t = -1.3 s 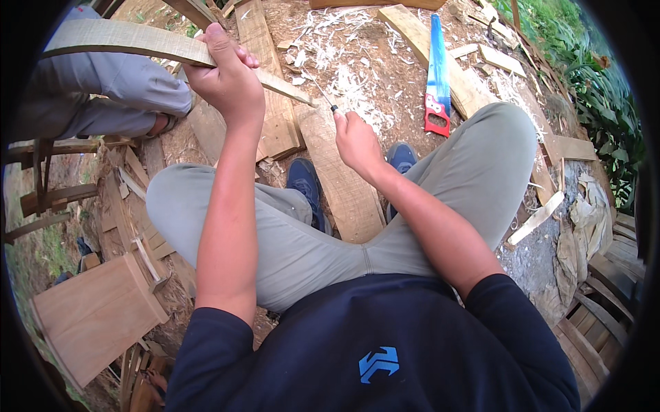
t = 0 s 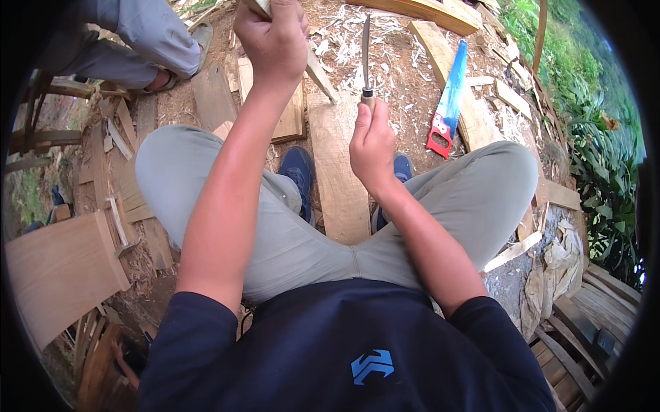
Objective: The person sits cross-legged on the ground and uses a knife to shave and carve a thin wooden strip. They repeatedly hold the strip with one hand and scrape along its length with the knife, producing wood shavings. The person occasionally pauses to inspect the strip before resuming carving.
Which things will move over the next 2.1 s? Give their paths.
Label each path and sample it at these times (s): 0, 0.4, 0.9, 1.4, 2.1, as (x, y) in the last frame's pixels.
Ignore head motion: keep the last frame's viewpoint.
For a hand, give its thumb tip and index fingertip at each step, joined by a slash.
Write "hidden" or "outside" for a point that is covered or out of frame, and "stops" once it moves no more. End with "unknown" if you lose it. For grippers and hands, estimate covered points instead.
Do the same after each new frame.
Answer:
curved thin wooden strip: (312, 66) (307, 82) (304, 94) (296, 96) (303, 93)
carving knife: (366, 82) (340, 103) (365, 85) (355, 86) (353, 96)
right hand: (357, 109)/(357, 117) (352, 119)/(357, 127) (362, 113)/(363, 124) (354, 114)/(356, 126) (353, 118)/(359, 130)

